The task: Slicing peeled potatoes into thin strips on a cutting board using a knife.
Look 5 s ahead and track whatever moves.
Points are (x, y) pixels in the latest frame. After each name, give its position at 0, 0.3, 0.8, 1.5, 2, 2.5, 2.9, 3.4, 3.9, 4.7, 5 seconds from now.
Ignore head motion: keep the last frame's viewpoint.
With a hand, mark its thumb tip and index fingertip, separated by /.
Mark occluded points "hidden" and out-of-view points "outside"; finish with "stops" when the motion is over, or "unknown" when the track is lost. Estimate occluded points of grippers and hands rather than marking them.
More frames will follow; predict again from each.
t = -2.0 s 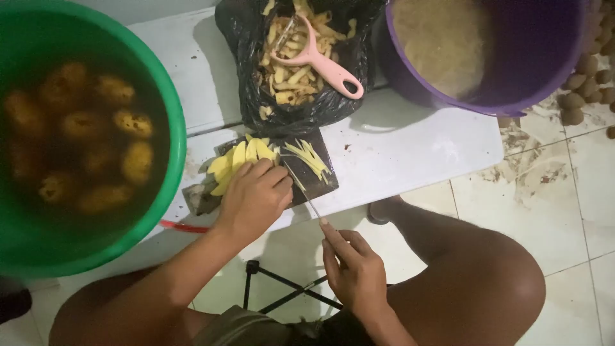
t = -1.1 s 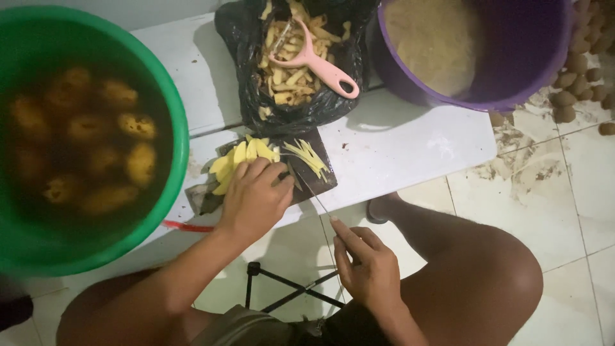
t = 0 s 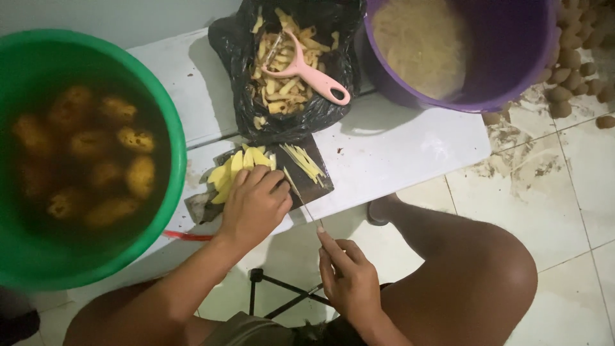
kitchen knife: (313, 219) (313, 219) (315, 220) (318, 215) (318, 216) (317, 216) (318, 217) (323, 222) (319, 219) (317, 219) (327, 225)
left hand: (283, 187)/(278, 196) (283, 186)/(279, 195) (285, 186)/(282, 194) (289, 184)/(286, 190) (289, 184)/(286, 193) (289, 184)/(286, 191) (288, 184)/(285, 194) (291, 184)/(290, 184) (287, 183)/(286, 189) (287, 183)/(285, 194) (287, 182)/(288, 189)
right hand: (325, 254)/(320, 232) (322, 255)/(320, 231) (323, 255)/(322, 232) (331, 248)/(326, 228) (330, 249)/(324, 227) (330, 250)/(325, 228) (329, 249)/(324, 226) (335, 256)/(333, 235) (331, 252)/(326, 233) (329, 251)/(325, 229) (335, 256)/(334, 235)

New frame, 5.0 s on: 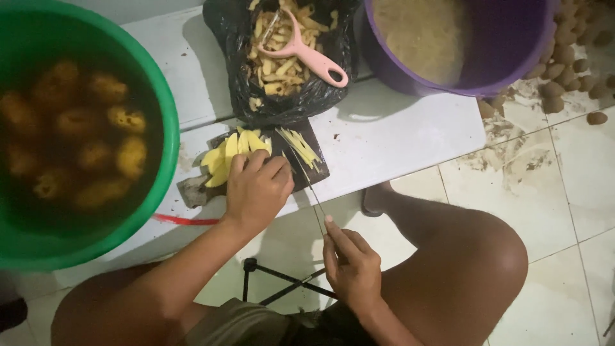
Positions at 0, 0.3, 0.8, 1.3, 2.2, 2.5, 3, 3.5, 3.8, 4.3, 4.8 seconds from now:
left hand: (283, 165)/(284, 172) (282, 168)/(281, 178) (287, 172)/(286, 169) (283, 165)/(281, 175) (282, 170)/(281, 177) (280, 168)/(278, 180) (279, 170)/(279, 181) (276, 167)/(277, 172) (271, 167)/(277, 162) (263, 198)/(285, 172) (271, 185)/(289, 143)
right hand: (329, 240)/(329, 218) (324, 241)/(322, 218) (319, 240)/(317, 218) (327, 243)/(325, 222) (321, 242)/(320, 220) (321, 242)/(319, 221) (319, 241)/(317, 218) (327, 250)/(324, 228) (335, 247)/(329, 232) (330, 240)/(321, 227) (331, 244)/(328, 224)

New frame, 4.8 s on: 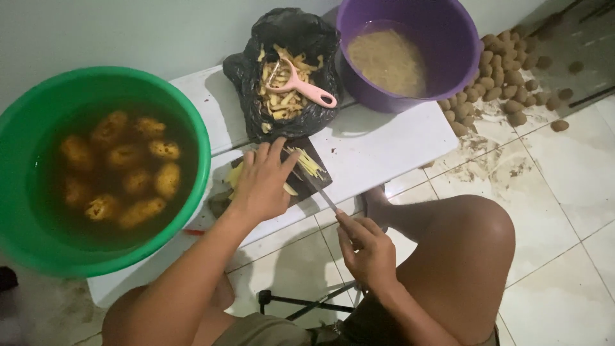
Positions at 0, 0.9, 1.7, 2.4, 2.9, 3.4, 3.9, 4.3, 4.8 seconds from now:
left hand: (284, 190)/(296, 152) (301, 192)/(305, 167) (260, 177)/(270, 169) (279, 169)/(275, 161) (280, 168)/(282, 161) (282, 163)/(287, 168) (284, 176)/(285, 172) stops
right hand: (341, 232)/(337, 213) (349, 221)/(344, 205) (339, 235)/(334, 219) (344, 228)/(343, 211) stops

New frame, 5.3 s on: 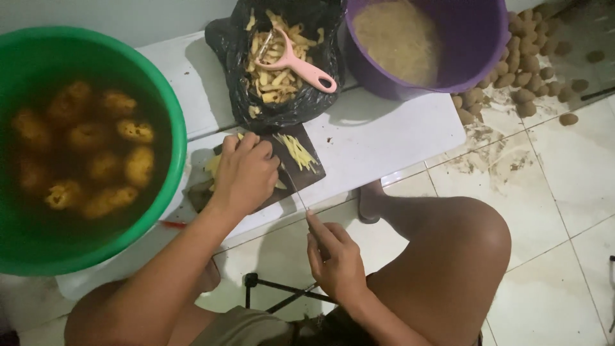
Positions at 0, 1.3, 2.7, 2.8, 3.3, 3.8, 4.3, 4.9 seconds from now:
right hand: (312, 239)/(309, 213) (317, 252)/(316, 228) (310, 251)/(311, 226) (310, 249)/(309, 224) (311, 245)/(309, 219) (317, 247)/(317, 223) (312, 247)/(310, 223) (318, 248)/(318, 223)

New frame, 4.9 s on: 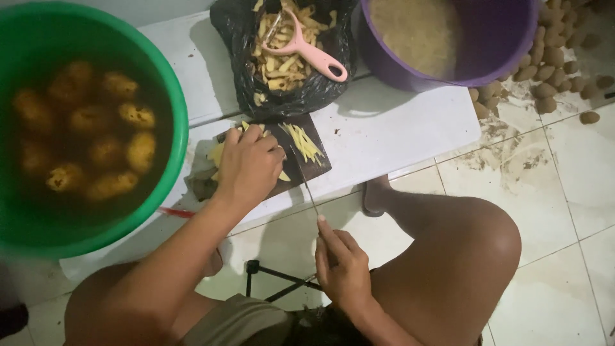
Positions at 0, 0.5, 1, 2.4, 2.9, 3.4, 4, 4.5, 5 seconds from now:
right hand: (321, 243)/(322, 218) (317, 241)/(316, 215) (318, 245)/(319, 219) (321, 241)/(321, 216) (317, 240)/(316, 216) (312, 239)/(312, 213) (319, 242)/(319, 216) (314, 234)/(313, 207) (313, 234)/(312, 209)

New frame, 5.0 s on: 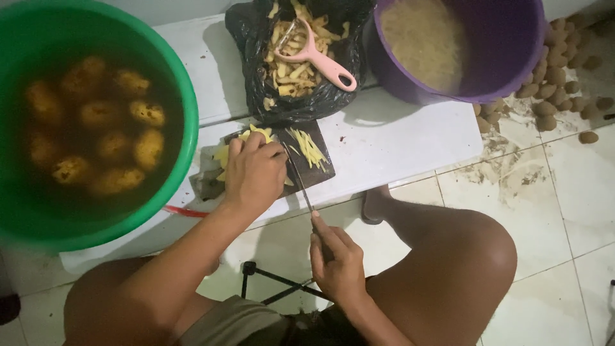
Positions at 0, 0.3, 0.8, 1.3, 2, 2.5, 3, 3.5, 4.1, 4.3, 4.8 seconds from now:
kitchen knife: (308, 202) (309, 201) (314, 210) (321, 208) (326, 206) (319, 210) (324, 200) (333, 203) (342, 204) (334, 208) (339, 204)
bunch of peeled potato slices: (247, 155) (248, 154) (248, 154) (248, 157) (252, 155) (255, 160) (259, 160) (251, 157) stops
left hand: (280, 160)/(284, 162) (281, 160)/(285, 161) (281, 157)/(282, 168) (266, 167)/(286, 155) (277, 174)/(293, 141) (257, 159)/(271, 144) (255, 164)/(281, 157) (259, 169)/(275, 173) (262, 175)/(276, 185) (278, 177)/(287, 186) (283, 186)/(294, 190)
right hand: (316, 238)/(316, 213) (316, 239)/(317, 212) (322, 248)/(322, 222) (330, 239)/(326, 222) (335, 245)/(333, 221) (328, 236)/(327, 214) (331, 230)/(334, 208) (341, 237)/(345, 213) (351, 237)/(353, 212) (345, 235)/(343, 212) (349, 234)/(341, 218)

